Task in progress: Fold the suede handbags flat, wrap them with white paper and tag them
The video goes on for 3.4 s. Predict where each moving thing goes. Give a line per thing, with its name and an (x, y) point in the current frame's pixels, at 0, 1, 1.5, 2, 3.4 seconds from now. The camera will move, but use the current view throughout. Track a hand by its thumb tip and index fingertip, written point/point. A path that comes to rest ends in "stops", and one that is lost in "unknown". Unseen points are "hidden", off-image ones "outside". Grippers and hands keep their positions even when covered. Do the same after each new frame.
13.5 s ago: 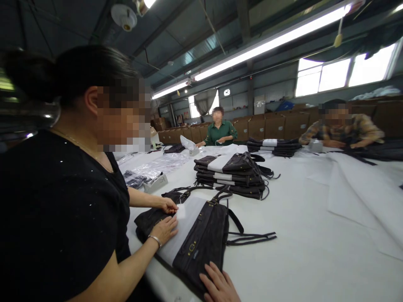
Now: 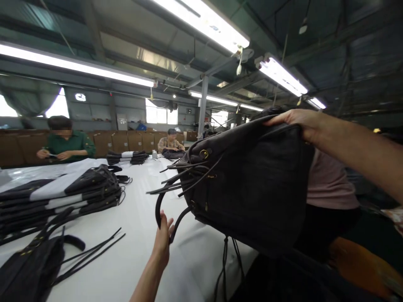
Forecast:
dark suede handbag: (247, 183) (185, 170) (164, 165) (160, 219) (163, 209)
left hand: (164, 212)/(165, 213) (191, 196)/(206, 194) (114, 172)/(119, 169) (121, 223)/(121, 223) outside/(175, 285)

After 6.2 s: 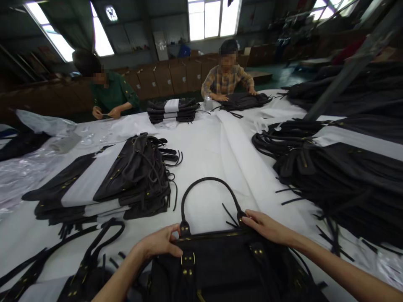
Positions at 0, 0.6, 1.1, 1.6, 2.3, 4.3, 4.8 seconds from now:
dark suede handbag: (224, 273) (245, 290) outside outside outside hidden hidden
left hand: (181, 253)/(186, 236) outside/(191, 300) outside (187, 268)/(190, 261) (189, 219)/(187, 217) unknown
right hand: (242, 216)/(250, 225) (288, 294)/(272, 273) outside/(286, 296) (281, 222)/(270, 226) outside outside outside

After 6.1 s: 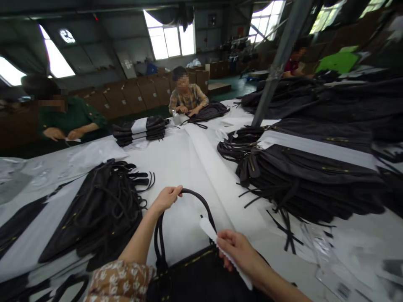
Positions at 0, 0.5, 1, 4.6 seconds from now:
dark suede handbag: (201, 284) (194, 261) (220, 244) (202, 254)
white paper tag strip: (224, 250) (186, 205) (180, 194) (172, 185)
left hand: (184, 184)/(182, 197) (182, 184)/(180, 194) (183, 188)/(180, 196) (167, 171)/(165, 173)
right hand: (217, 237)/(219, 241) (180, 196)/(181, 196) (185, 205)/(180, 193) (174, 195)/(170, 195)

